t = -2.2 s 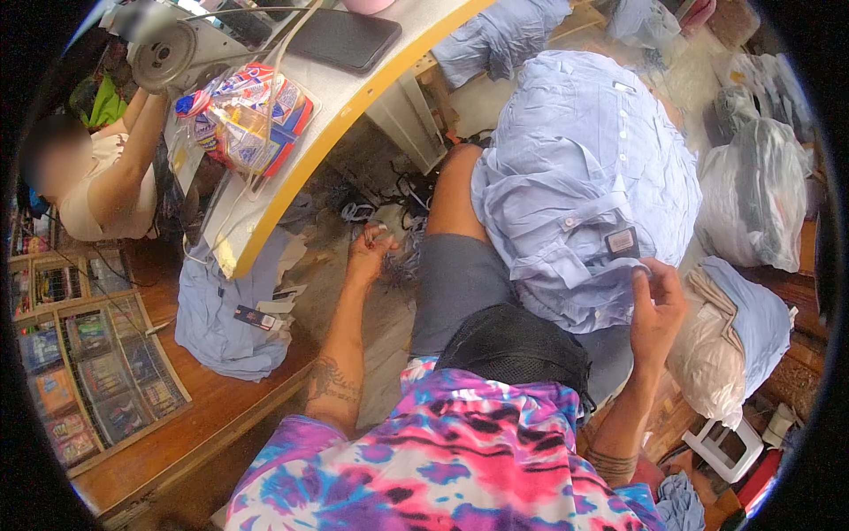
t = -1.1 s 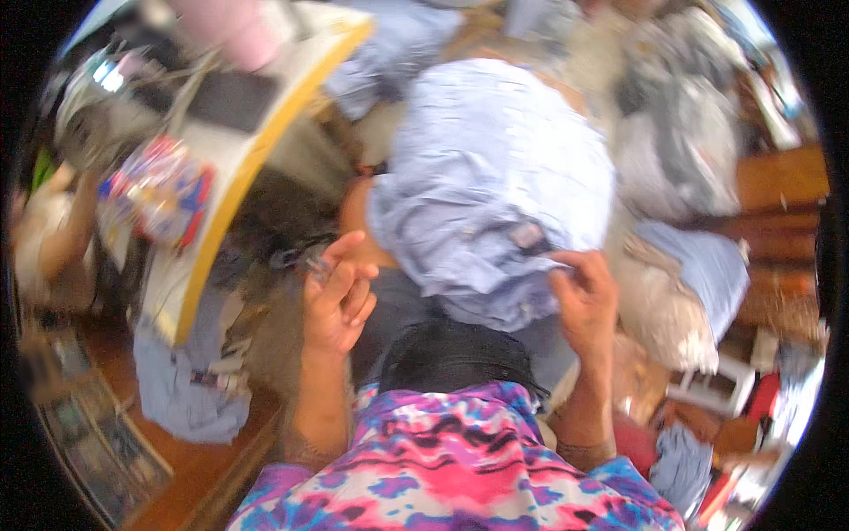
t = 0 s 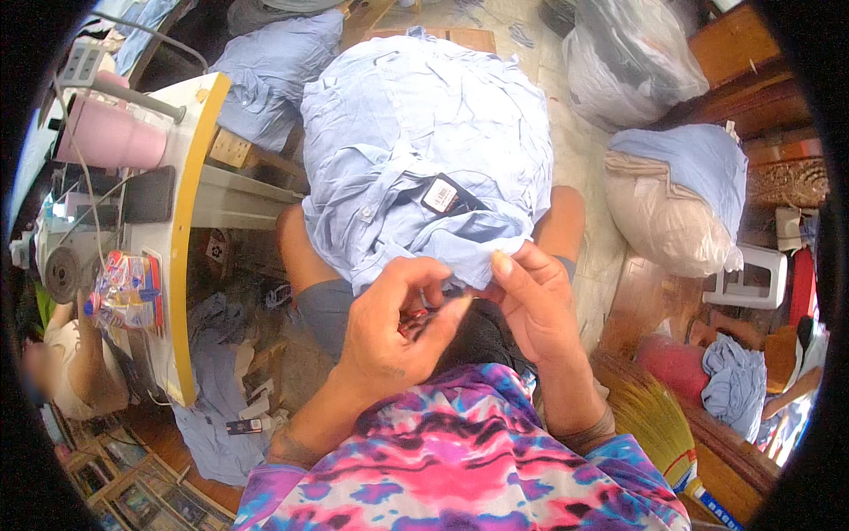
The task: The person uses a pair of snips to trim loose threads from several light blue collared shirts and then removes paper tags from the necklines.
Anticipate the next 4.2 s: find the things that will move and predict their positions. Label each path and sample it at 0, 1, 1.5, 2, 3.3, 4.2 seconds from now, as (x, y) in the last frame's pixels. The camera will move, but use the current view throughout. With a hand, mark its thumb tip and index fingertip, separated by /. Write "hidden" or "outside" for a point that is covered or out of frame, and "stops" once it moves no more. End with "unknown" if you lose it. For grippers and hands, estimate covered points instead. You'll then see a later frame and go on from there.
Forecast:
red-handled thread snips: (422, 312) (458, 313) (456, 308) (424, 321) (362, 235) hidden
light blue collared shirt with hang tag: (424, 202) (407, 208) (403, 209) (399, 201) (348, 134) (496, 160)
left hand: (449, 305)/(444, 273) (447, 322)/(482, 317) (443, 321)/(476, 320) (443, 335)/(434, 284) (382, 276)/(359, 189) (423, 257)/(409, 196)
right hand: (500, 255)/(484, 252) (498, 263)/(472, 238) (493, 260)/(473, 242) (484, 250)/(472, 261) (467, 152)/(457, 157) (442, 185)/(424, 185)

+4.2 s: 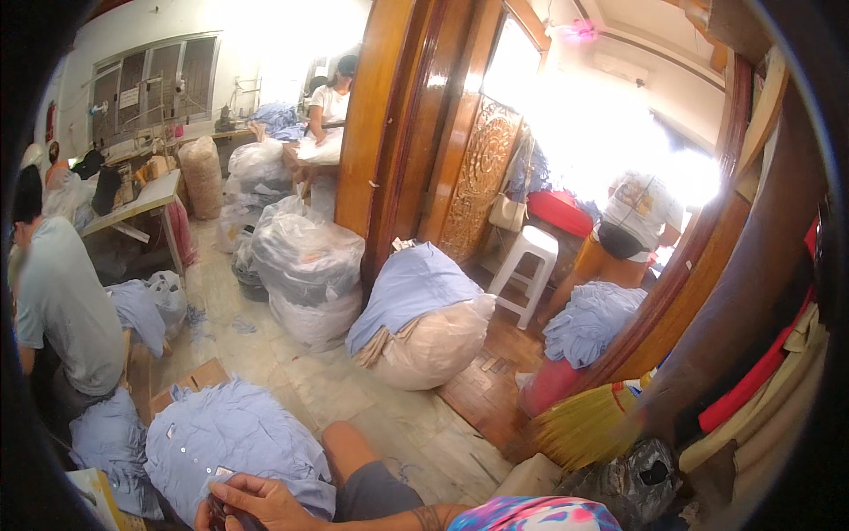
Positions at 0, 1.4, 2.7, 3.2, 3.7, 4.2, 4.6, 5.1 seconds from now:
light blue collared shirt with hang tag: (228, 465) (189, 494) (191, 499) (195, 499) stops
left hand: (229, 517)/(213, 500) outside/(209, 519) outside outside/(226, 523) outside/(233, 525) outside/(247, 526) outside/(222, 522) outside/(233, 520)
right hand: (218, 488)/(215, 492) (227, 498)/(220, 501) (228, 504)/(225, 510) (232, 499)/(228, 499) (235, 496)/(232, 497) (237, 498)/(230, 493) (237, 506)/(239, 510) (251, 529)/(241, 523)

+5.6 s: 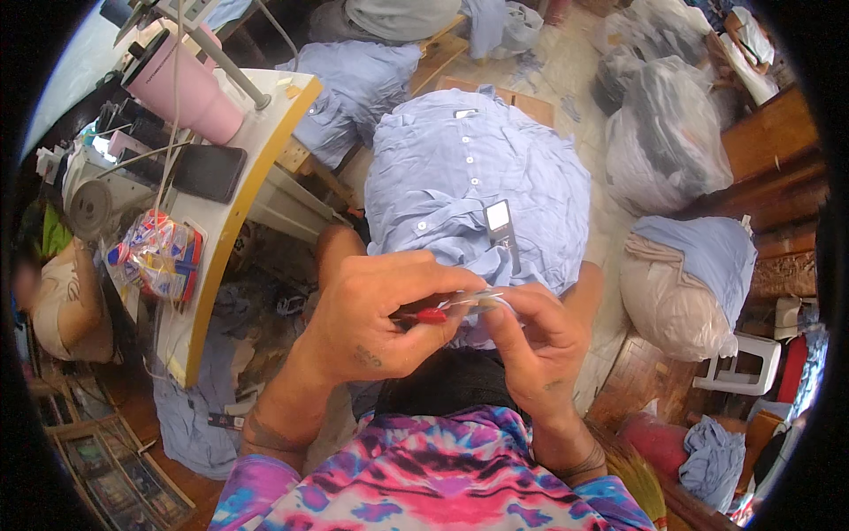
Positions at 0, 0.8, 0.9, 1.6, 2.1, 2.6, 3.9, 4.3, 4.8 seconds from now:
red-handled thread snips: (438, 311) (433, 319) (434, 318) (453, 326) (458, 332) (452, 337) (422, 303) (431, 301) (421, 266)
left hand: (454, 313)/(474, 283) (450, 321)/(465, 294) (453, 320)/(465, 298) (462, 342)/(477, 314) (473, 352)/(470, 296) (466, 357)/(462, 304) (441, 314)/(437, 286) (466, 307)/(457, 295) (452, 267)/(450, 277)
right hand: (486, 310)/(486, 293) (480, 320)/(485, 301) (480, 325)/(486, 304) (508, 303)/(492, 290) (501, 308)/(486, 283) (493, 315)/(482, 285) (467, 304)/(460, 280) (482, 313)/(471, 304) (481, 324)/(487, 306)

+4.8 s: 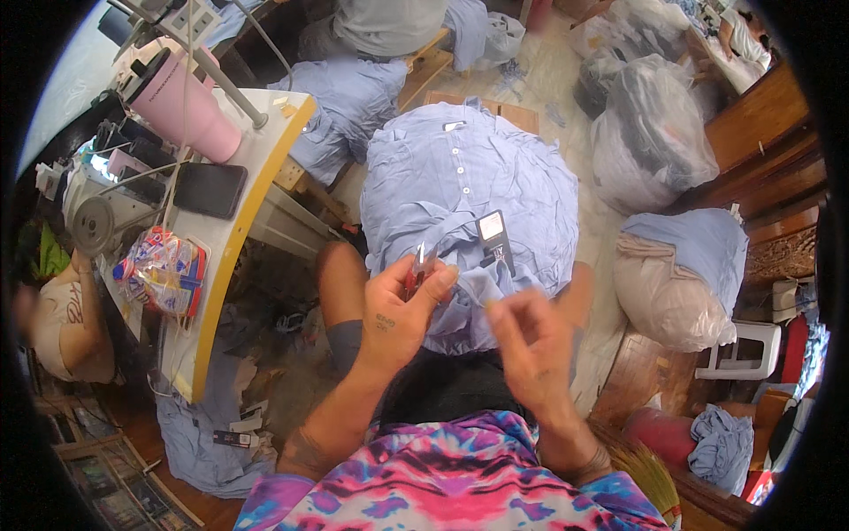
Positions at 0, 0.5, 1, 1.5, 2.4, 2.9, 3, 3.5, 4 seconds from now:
red-handled thread snips: (418, 272) (427, 294) (430, 324) (459, 321) (400, 268) (406, 301) (410, 297) (391, 304) (417, 311)
light blue collared shirt with hang tag: (464, 236) (467, 248) (464, 254) (471, 248) (460, 243) (467, 237) (469, 235) (467, 237) (451, 230)
left hand: (447, 271)/(446, 281) (452, 292)/(448, 292) (459, 319)/(457, 317) (489, 329)/(486, 325) (449, 259)/(444, 253) (445, 295)/(445, 276) (442, 292)/(444, 275) (444, 292)/(442, 285) (431, 325)/(424, 285)
right hand: (479, 323)/(483, 306) (491, 300)/(486, 309) (525, 339)/(525, 327) (487, 350)/(502, 336) (502, 270)/(479, 284) (473, 280)/(465, 276) (475, 277)/(469, 265) (477, 285)/(466, 269) (463, 274)/(460, 257)

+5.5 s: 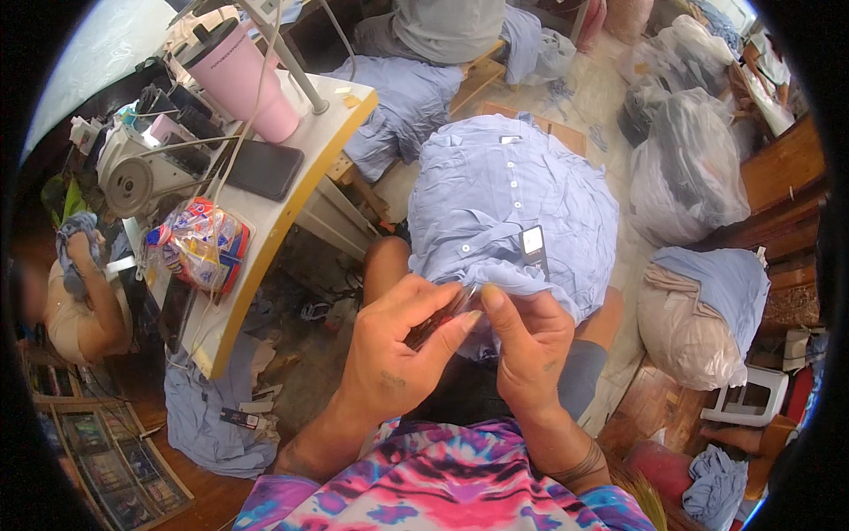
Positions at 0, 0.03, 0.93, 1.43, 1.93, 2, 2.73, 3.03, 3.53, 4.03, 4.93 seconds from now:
red-handled thread snips: (448, 311) (445, 312) (442, 306) (429, 312) (451, 304) (451, 304) (444, 307) (444, 303) (406, 309) (429, 303) (447, 312)
light blue collared shirt with hang tag: (507, 246) (506, 246) (508, 246) (502, 248) (493, 246) (493, 246) (490, 245) (489, 246) (483, 246) (480, 249) (502, 255)
left hand: (467, 324)/(458, 288) (467, 322)/(458, 287) (464, 300)/(461, 284) (446, 313)/(452, 289) (454, 317)/(461, 293) (454, 317)/(462, 293) (451, 321)/(450, 297) (445, 321)/(445, 300) (450, 313)/(432, 282) (457, 302)/(458, 308) (454, 331)/(470, 320)
right hand: (492, 296)/(488, 278) (490, 296)/(487, 279) (487, 301)/(491, 283) (493, 284)/(491, 267) (489, 284)/(485, 262) (489, 285)/(487, 263) (477, 296)/(480, 272) (470, 298)/(473, 278) (476, 292)/(478, 276) (471, 308)/(470, 294) (493, 299)/(491, 291)

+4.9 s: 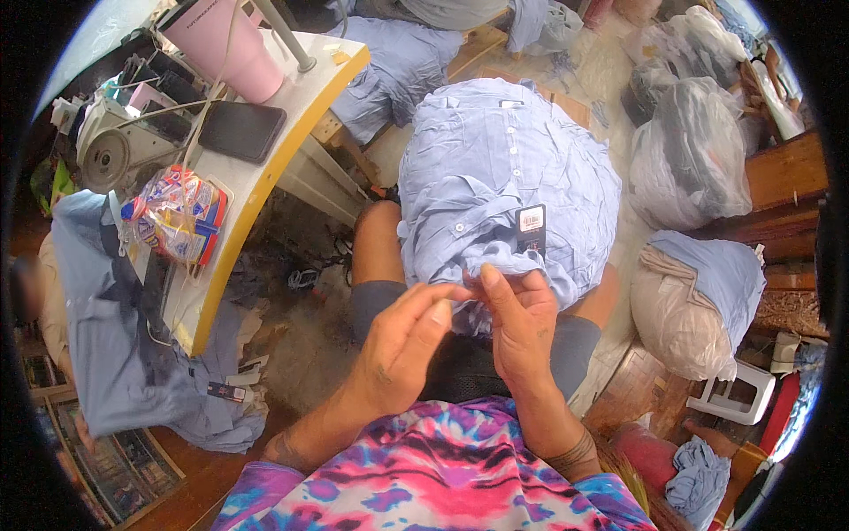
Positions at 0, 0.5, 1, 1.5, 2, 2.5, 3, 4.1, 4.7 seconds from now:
red-handled thread snips: (438, 286) (450, 293) (447, 289) (426, 288) (414, 283) (439, 298) (440, 297) (396, 306) (426, 309)
left hand: (446, 307)/(464, 295) (452, 305)/(462, 294) (445, 302)/(456, 294) (449, 275)/(446, 271) (440, 278)/(446, 280) (444, 308)/(445, 296) (444, 306)/(451, 303) (425, 293)/(429, 291) (432, 324)/(436, 310)
right hand: (490, 274)/(487, 264) (479, 277)/(476, 264) (473, 283)/(474, 269) (472, 283)/(473, 270) (474, 280)/(472, 270) (471, 280)/(471, 268) (467, 291)/(474, 274) (467, 289)/(465, 268) (460, 286)/(461, 270)

